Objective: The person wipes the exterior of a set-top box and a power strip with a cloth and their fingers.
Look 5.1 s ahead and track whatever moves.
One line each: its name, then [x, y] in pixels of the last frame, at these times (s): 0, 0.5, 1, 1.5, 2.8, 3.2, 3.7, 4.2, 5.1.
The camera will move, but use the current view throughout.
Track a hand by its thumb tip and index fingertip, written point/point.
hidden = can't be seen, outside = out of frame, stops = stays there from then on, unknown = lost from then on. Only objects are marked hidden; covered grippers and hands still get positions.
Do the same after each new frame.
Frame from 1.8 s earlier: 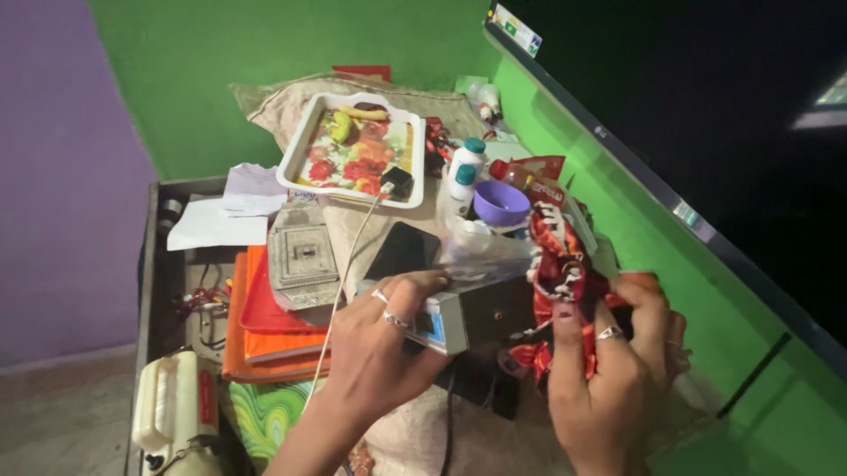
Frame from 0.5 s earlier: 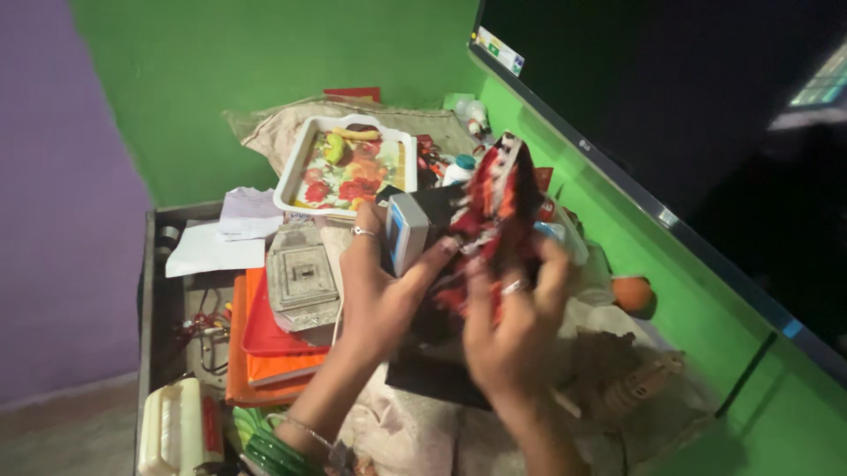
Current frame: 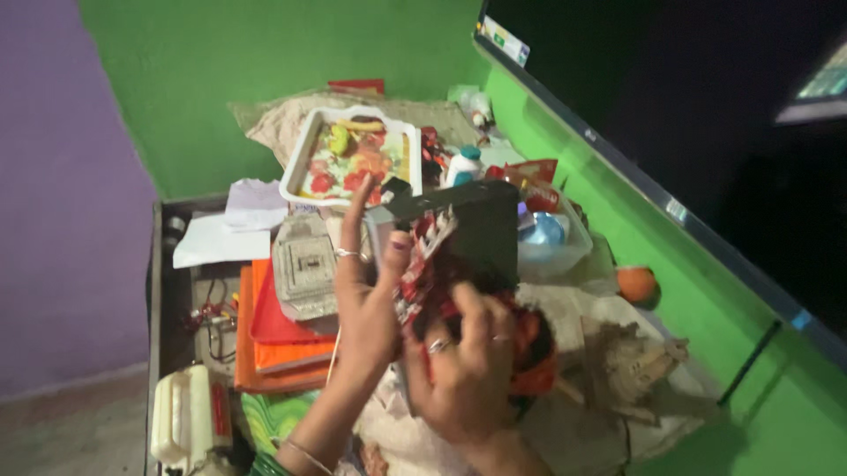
black set-top box with silver and blue front: [457, 258] [427, 282] [438, 345] [454, 331] [451, 292] [386, 349] [365, 365] stops
red patterned cloth: [470, 311] [456, 321] [485, 255] [542, 241] [537, 374] [522, 335] [451, 352] [455, 338] [433, 289]
left hand: [393, 243]/[361, 194] [363, 255]/[356, 225] [401, 287]/[378, 243] [397, 294]/[378, 249] [313, 313]/[323, 230] [279, 334]/[321, 325] [301, 384]/[325, 325] [291, 360]/[316, 321] [308, 361]/[320, 321]
right hand: [425, 330]/[439, 307] [417, 354]/[425, 317] [485, 276]/[500, 232] [522, 258]/[541, 252] [501, 378]/[526, 325] [484, 365]/[499, 319] [375, 383]/[417, 350] [399, 349]/[420, 340] [427, 304]/[439, 298]

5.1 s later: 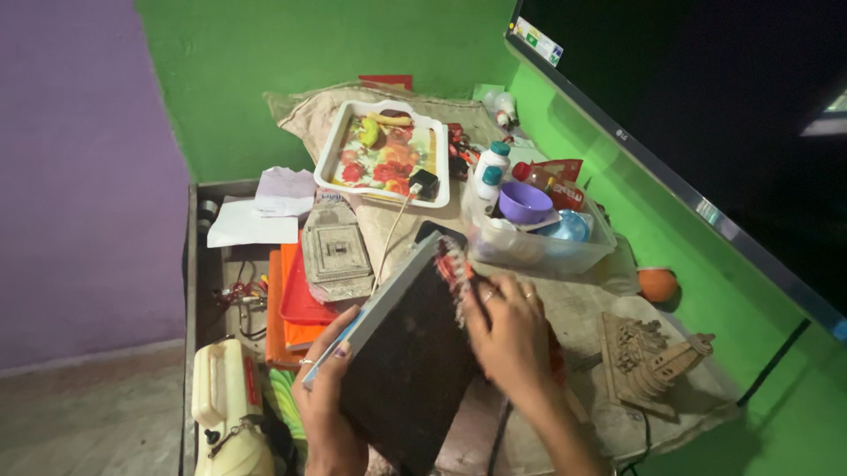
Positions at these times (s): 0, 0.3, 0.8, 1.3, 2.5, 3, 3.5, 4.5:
black set-top box with silver and blue front: [397, 357] [414, 314] [410, 309] [409, 322] [408, 331] [411, 323] [414, 335] [471, 326]
red patterned cloth: [463, 284] [454, 368] [443, 356] [436, 335] [434, 336] [545, 343] [520, 320] [497, 324]
left hand: [342, 349]/[353, 312] [337, 347]/[349, 314] [338, 344]/[350, 309] [349, 349]/[358, 312] [358, 340]/[364, 304] [304, 292]/[348, 286] [351, 339]/[356, 285] [454, 406]/[384, 334]
right hand: [458, 299]/[469, 293] [386, 391]/[399, 360] [382, 379]/[394, 357] [391, 353]/[395, 326] [415, 358]/[430, 335] [541, 279]/[528, 293] [522, 311]/[530, 288] [477, 337]/[467, 318]

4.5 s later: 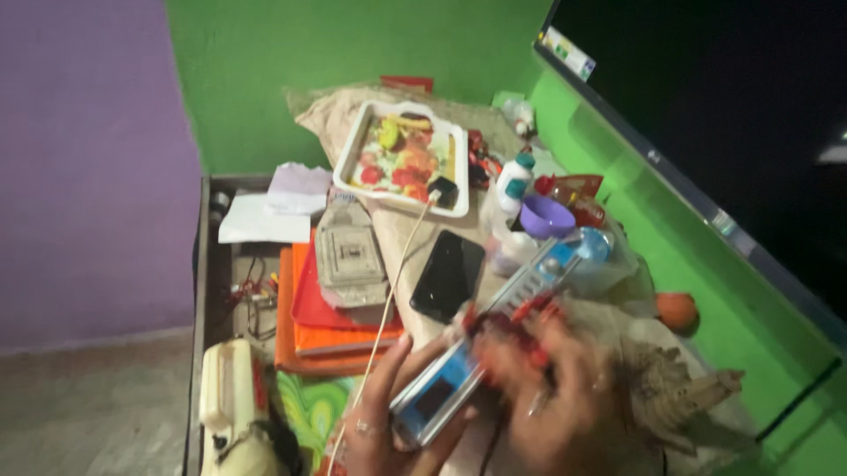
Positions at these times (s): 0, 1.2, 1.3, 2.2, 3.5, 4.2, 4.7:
black set-top box with silver and blue front: [490, 337] [503, 330] [503, 326] [507, 333] [492, 336] [486, 339] [484, 346]
red patterned cloth: [516, 337] [527, 350] [505, 356] [527, 366] [539, 340] [511, 356] [546, 344]
left hand: [468, 418]/[401, 342] [480, 404]/[460, 339] [478, 399]/[460, 335] [474, 415]/[455, 345] [455, 415]/[446, 346] [457, 418]/[443, 354] [456, 441]/[445, 338]
right hand: [494, 349]/[486, 329] [504, 371]/[500, 338] [479, 382]/[478, 358] [510, 392]/[500, 359] [540, 334]/[535, 307] [505, 372]/[501, 350] [544, 328]/[553, 304]

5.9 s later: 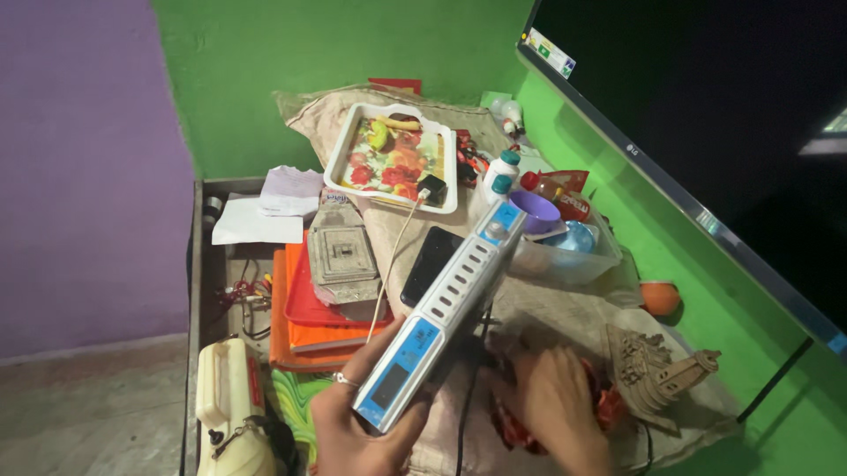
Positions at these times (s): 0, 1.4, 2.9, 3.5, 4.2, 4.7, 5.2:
black set-top box with silver and blue front: [443, 315] [467, 345] [470, 347] [467, 352] [454, 343] [463, 340] [467, 349]
red patterned cloth: [543, 403] [534, 327] [536, 305] [541, 311] [496, 356] [488, 380] [522, 366]
left hand: [423, 398]/[404, 323] [446, 418]/[429, 352] [440, 429]/[429, 354] [433, 425]/[426, 364] [427, 414]/[414, 353] [427, 423]/[420, 359] [436, 423]/[423, 356]
right hand: [488, 372]/[496, 338] [537, 305]/[529, 276] [520, 279]/[527, 250] [548, 272]/[541, 245] [471, 385]/[466, 340] [444, 407]/[432, 369] [520, 327]/[508, 301]

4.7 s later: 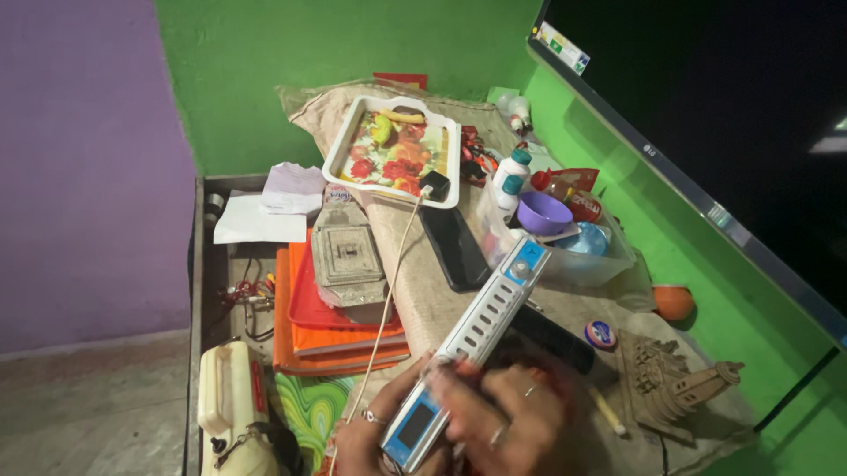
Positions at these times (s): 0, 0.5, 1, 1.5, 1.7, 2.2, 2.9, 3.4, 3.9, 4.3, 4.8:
black set-top box with silver and blue front: [470, 346] [474, 355] [479, 359] [479, 358] [479, 354] [480, 361] [481, 362] [485, 363] [484, 357] [486, 353] [485, 340]
red patterned cloth: [496, 390] [531, 375] [545, 370] [547, 369] [552, 371] [531, 400] [527, 385] [531, 381] [532, 380] [516, 400] [520, 424]
left hand: [432, 431]/[425, 365] [441, 431]/[429, 361] [443, 438]/[436, 364] [445, 438]/[435, 363] [444, 436]/[434, 362] [453, 434]/[436, 365] [455, 435]/[439, 370] [457, 430]/[441, 366] [458, 432]/[441, 366] [461, 433]/[445, 360] [459, 423]/[444, 345]
right hand: [450, 417]/[438, 377] [529, 334]/[518, 308] [526, 337]/[516, 305] [525, 334]/[524, 308] [528, 334]/[526, 309] [535, 365]/[529, 343] [517, 363]/[512, 338] [517, 361]/[518, 339] [542, 349]/[533, 329] [516, 367]/[506, 346] [505, 374]/[487, 337]

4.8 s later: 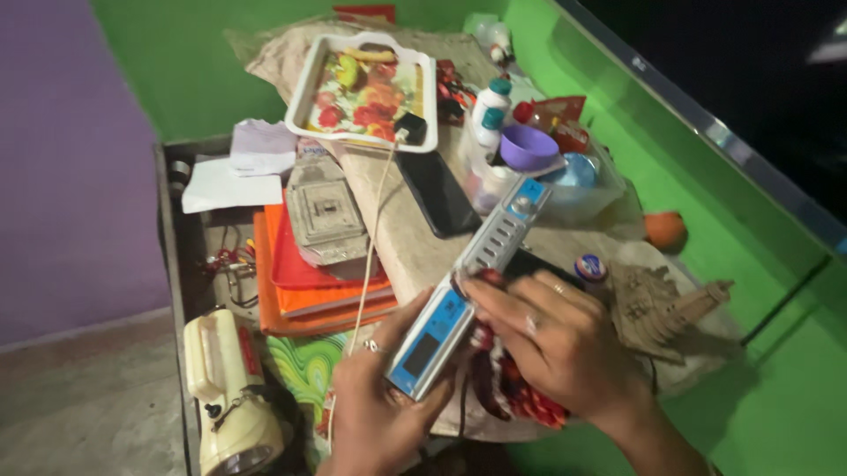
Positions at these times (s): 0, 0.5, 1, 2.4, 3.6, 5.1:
black set-top box with silver and blue front: [470, 284] [484, 280] [483, 269] [494, 285] [484, 285] [489, 290]
red patterned cloth: [510, 364] [521, 363] [531, 389] [498, 333] [562, 259] [561, 254]
left hand: [449, 369]/[427, 293] [467, 351]/[447, 278] [462, 340]/[450, 266] [480, 354]/[456, 279] [456, 358]/[448, 278] [467, 358]/[452, 282]
right hand: [492, 316]/[470, 280] [512, 305]/[494, 267] [518, 329]/[498, 289] [497, 330]/[494, 302] [551, 212]/[553, 193] [551, 217]/[559, 204]

